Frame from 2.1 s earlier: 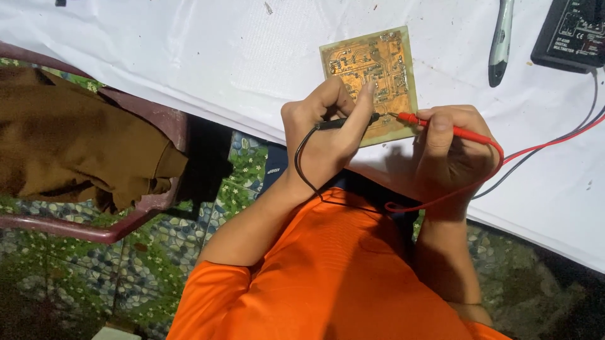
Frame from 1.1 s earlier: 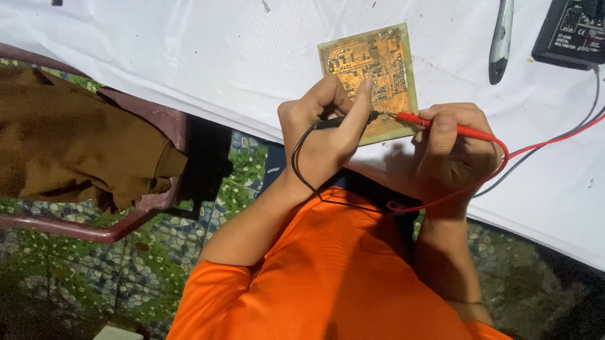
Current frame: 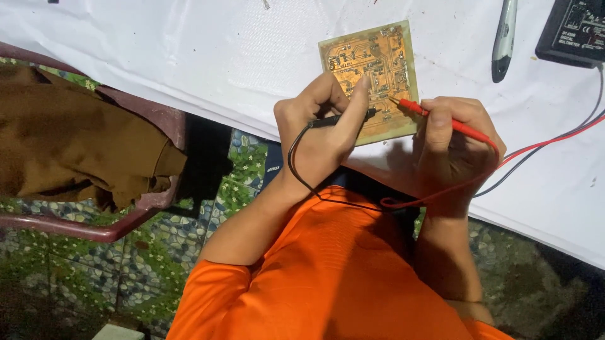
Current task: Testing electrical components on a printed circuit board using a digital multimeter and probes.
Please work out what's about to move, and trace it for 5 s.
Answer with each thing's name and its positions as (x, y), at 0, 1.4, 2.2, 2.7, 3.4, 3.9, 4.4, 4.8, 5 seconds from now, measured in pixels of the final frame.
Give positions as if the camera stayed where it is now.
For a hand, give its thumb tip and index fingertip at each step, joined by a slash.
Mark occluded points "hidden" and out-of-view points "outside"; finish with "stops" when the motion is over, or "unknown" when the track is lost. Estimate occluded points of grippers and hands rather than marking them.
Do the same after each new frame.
black multimeter probe: (337, 120) (340, 109) (339, 110) (339, 110) (338, 106) stops
left hand: (364, 81)/(334, 124) (363, 70)/(341, 112) (361, 70)/(334, 112) (363, 70)/(340, 114) (359, 65)/(336, 110) stops
right hand: (444, 108)/(427, 108) (436, 105)/(420, 105) (439, 106)/(424, 105) (440, 107)/(424, 104) (435, 104)/(423, 100) (435, 102)/(423, 100) (434, 103)/(422, 101) stops

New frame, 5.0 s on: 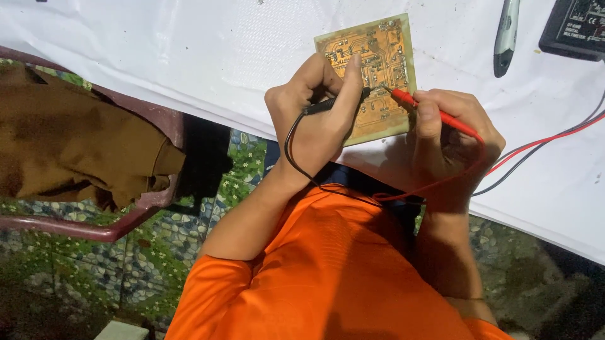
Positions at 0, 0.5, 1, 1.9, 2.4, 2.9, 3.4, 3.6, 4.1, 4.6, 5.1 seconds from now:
black multimeter probe: (332, 104) (332, 104) (330, 106) (327, 101) (329, 95) (327, 98) (318, 120) (316, 127) (315, 125) (316, 125) (294, 143)
red multimeter probe: (433, 112) (433, 111) (431, 113) (431, 112) (431, 111) (448, 111) (447, 122) (425, 131) (411, 128) (412, 129) (395, 141)
left hand: (355, 61)/(330, 109) (354, 60)/(329, 108) (352, 62)/(327, 109) (350, 57)/(324, 104) (350, 51)/(329, 97) (349, 52)/(322, 101) (340, 80)/(318, 123) (338, 86)/(313, 130) (335, 83)/(314, 130) (338, 86)/(316, 129) (316, 100)/(299, 145)
right hand: (429, 101)/(417, 97) (428, 103)/(417, 97) (426, 102)/(415, 98) (430, 102)/(419, 98) (429, 102)/(419, 97) (455, 107)/(445, 101) (457, 111)/(438, 124) (425, 118)/(413, 125) (405, 116)/(396, 119) (406, 116)/(399, 122) (383, 134)/(380, 132)

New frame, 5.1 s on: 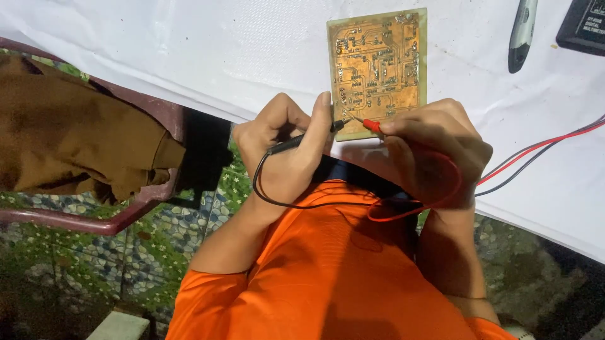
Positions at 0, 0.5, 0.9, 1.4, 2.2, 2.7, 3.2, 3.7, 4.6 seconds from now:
black multimeter probe: (300, 141) (294, 138) (294, 139) (295, 131) (292, 133) (294, 136) (295, 128) (293, 126) (294, 123)
red multimeter probe: (404, 140) (400, 139) (402, 138) (396, 130) (389, 132) (390, 133) (394, 126) stops
left hand: (323, 97)/(304, 143) (314, 96)/(294, 141) (315, 98)/(296, 141) (314, 88)/(294, 134) (312, 92)/(292, 137) (314, 93)/(293, 139) (315, 85)/(297, 131) (311, 83)/(294, 129) (312, 77)/(293, 127)
right hand: (391, 132)/(389, 130) (386, 132)/(385, 129) (388, 132)/(387, 128) (381, 126)/(381, 120) (373, 130)/(377, 125) (372, 130)/(377, 123) (379, 119)/(380, 117) (379, 120)/(377, 119) (376, 124)/(378, 118)

